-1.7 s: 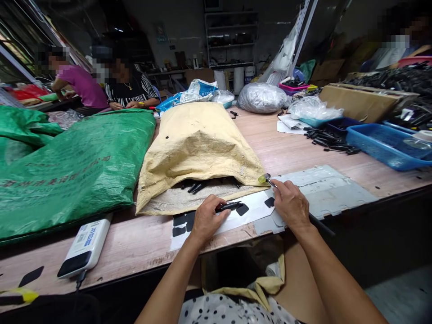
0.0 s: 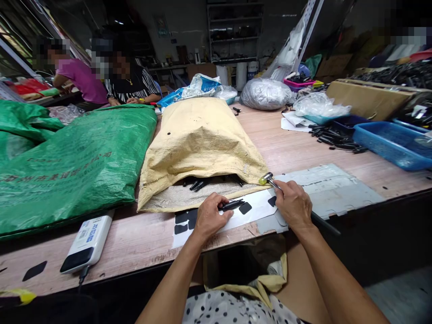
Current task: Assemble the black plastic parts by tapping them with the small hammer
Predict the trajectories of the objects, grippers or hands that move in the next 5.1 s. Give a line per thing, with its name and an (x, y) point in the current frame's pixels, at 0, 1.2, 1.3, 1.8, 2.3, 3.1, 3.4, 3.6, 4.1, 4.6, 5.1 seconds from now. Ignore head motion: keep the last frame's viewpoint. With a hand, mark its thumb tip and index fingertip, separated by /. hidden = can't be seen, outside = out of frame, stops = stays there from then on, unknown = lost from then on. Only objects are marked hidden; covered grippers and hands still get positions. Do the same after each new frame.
small hammer with yellow tip and black handle: (274, 184) (274, 185) (274, 185) (274, 186) (274, 186) (265, 187) (241, 201) (238, 206) (252, 196) (274, 183) (273, 183)
slim black plastic part: hidden hidden hidden (203, 184) (204, 187) (226, 204) stops
left hand: (229, 211)/(229, 204) (235, 274)/(235, 260) (238, 278)/(238, 265) (207, 185)/(204, 182) (206, 190)/(203, 188) (227, 207)/(227, 203) stops
right hand: (279, 188)/(275, 181) (279, 189)/(274, 181) (278, 189)/(275, 181) (278, 189)/(275, 182) (278, 189)/(274, 181) (269, 194)/(261, 182) (248, 209)/(236, 196) (248, 211)/(235, 200) (259, 202)/(249, 190) (278, 187)/(274, 180) (277, 188)/(274, 180)

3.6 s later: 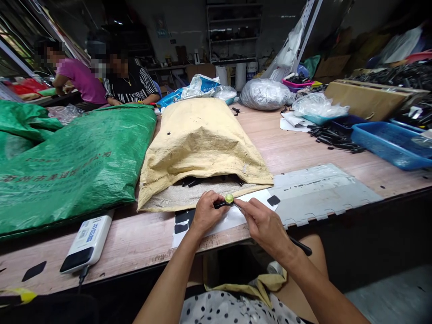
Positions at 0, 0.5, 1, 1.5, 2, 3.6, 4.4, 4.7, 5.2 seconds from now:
small hammer with yellow tip and black handle: (238, 205) (252, 196) (274, 183) stops
slim black plastic part: (223, 203) (226, 203) (227, 205) (226, 204) (253, 279) hidden hidden hidden hidden
slim black plastic part: hidden hidden hidden hidden hidden hidden (196, 187) (218, 198) (228, 202)
left hand: (228, 206)/(227, 204) (227, 206)/(227, 203) (224, 210)/(227, 202) (226, 208)/(226, 203) (255, 289)/(254, 282) (284, 244)/(284, 242) (199, 189)/(198, 187) (214, 200)/(215, 198) (226, 206)/(228, 202)
right hand: (249, 210)/(235, 199) (259, 202)/(249, 189) (278, 187)/(275, 180) stops

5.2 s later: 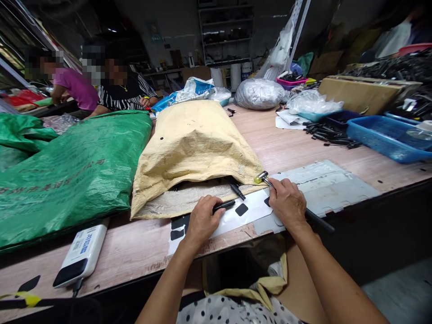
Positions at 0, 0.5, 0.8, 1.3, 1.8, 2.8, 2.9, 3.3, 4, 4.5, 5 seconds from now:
small hammer with yellow tip and black handle: (269, 184) (267, 182) (241, 202) (238, 204) (254, 191) (269, 182) (270, 183) (269, 183) (269, 183) (269, 183) (272, 178)
slim black plastic part: (224, 205) (225, 205) (223, 206) (223, 205) (224, 206) (245, 243) (257, 292) hidden hidden hidden hidden
slim black plastic part: (238, 191) (238, 191) (238, 191) (238, 191) (238, 191) (238, 191) (238, 191) (238, 191) (235, 189) (224, 205) (223, 205)
left hand: (222, 209)/(224, 205) (226, 209)/(225, 203) (225, 209)/(226, 204) (224, 208)/(227, 203) (224, 209)/(226, 204) (241, 247)/(246, 247) (255, 301)/(261, 294) unknown
right hand: (273, 187)/(270, 180) (269, 189)/(263, 178) (248, 209)/(237, 195) (248, 212)/(234, 197) (260, 197)/(252, 185) (273, 186)/(270, 179) (273, 186)/(270, 179) (273, 186)/(270, 179) (273, 186)/(271, 179) (273, 187)/(270, 179) (275, 184)/(269, 172)

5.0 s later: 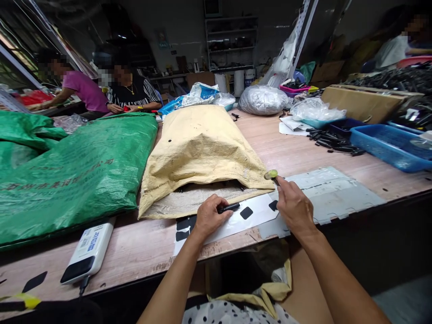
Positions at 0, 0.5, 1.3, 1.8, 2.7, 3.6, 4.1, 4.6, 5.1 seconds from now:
small hammer with yellow tip and black handle: (277, 183) (241, 203) (265, 189) (274, 183) (274, 183) (274, 183) (274, 184) (249, 199) (240, 208)
right hand: (280, 188)/(274, 177) (248, 210)/(236, 196) (269, 192)/(263, 184) (277, 186)/(275, 180) (277, 187)/(275, 180) (277, 187)/(274, 180) (277, 186)/(274, 180) (255, 202)/(247, 193) (246, 212)/(235, 200)

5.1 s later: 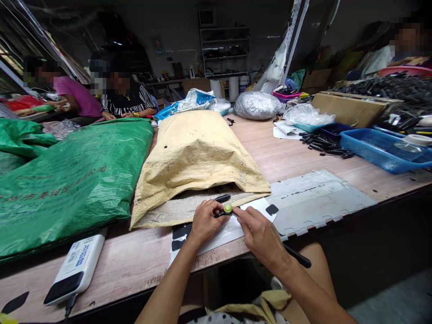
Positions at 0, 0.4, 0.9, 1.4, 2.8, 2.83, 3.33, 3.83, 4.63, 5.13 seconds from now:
small hammer with yellow tip and black handle: (238, 214) (243, 210) (265, 188) (264, 188) (266, 186) (266, 187) (265, 186) (265, 187) (265, 187) (253, 198)
slim black plastic part: (223, 213) (226, 212) (228, 212) (228, 210) (229, 209) (229, 209) (284, 295) hidden hidden hidden
slim black plastic part: (222, 199) (222, 199) (222, 199) (222, 199) (222, 199) (222, 199) (222, 199) (222, 199) (226, 205) (227, 216)
left hand: (227, 217)/(223, 213) (227, 216)/(225, 212) (227, 217)/(225, 212) (227, 211)/(225, 213) (228, 213)/(225, 213) (228, 213)/(225, 212) (267, 290)/(266, 284) (248, 288)/(252, 280) (230, 208)/(228, 205) (227, 219)/(228, 216)
right hand: (244, 218)/(233, 206) (249, 213)/(240, 202) (269, 190)/(265, 184) (267, 190)/(265, 185) (267, 190)/(265, 184) (267, 190)/(265, 184) (267, 190)/(266, 184) (267, 190)/(265, 184) (266, 190)/(265, 186) (256, 202)/(248, 192)

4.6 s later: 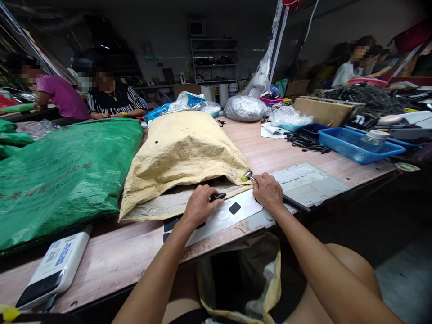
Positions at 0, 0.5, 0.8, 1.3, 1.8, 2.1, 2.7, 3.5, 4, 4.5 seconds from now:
small hammer with yellow tip and black handle: (254, 180) (242, 186) (231, 198) (231, 204) (253, 180) stops
slim black plastic part: (217, 197) (218, 207) (218, 204) (217, 206) (219, 206) (218, 204) hidden hidden hidden hidden
left hand: (221, 200)/(219, 197) (218, 210)/(220, 207) (218, 211)/(218, 207) (218, 212)/(218, 207) (223, 211)/(219, 208) (223, 205)/(220, 208) (239, 284)/(239, 273) (200, 172)/(205, 167) (217, 181)/(219, 178) (223, 205)/(223, 202)
right hand: (255, 182)/(254, 179) (245, 189)/(238, 181) (234, 205)/(225, 194) (237, 206)/(228, 197) (256, 181)/(252, 177) stops

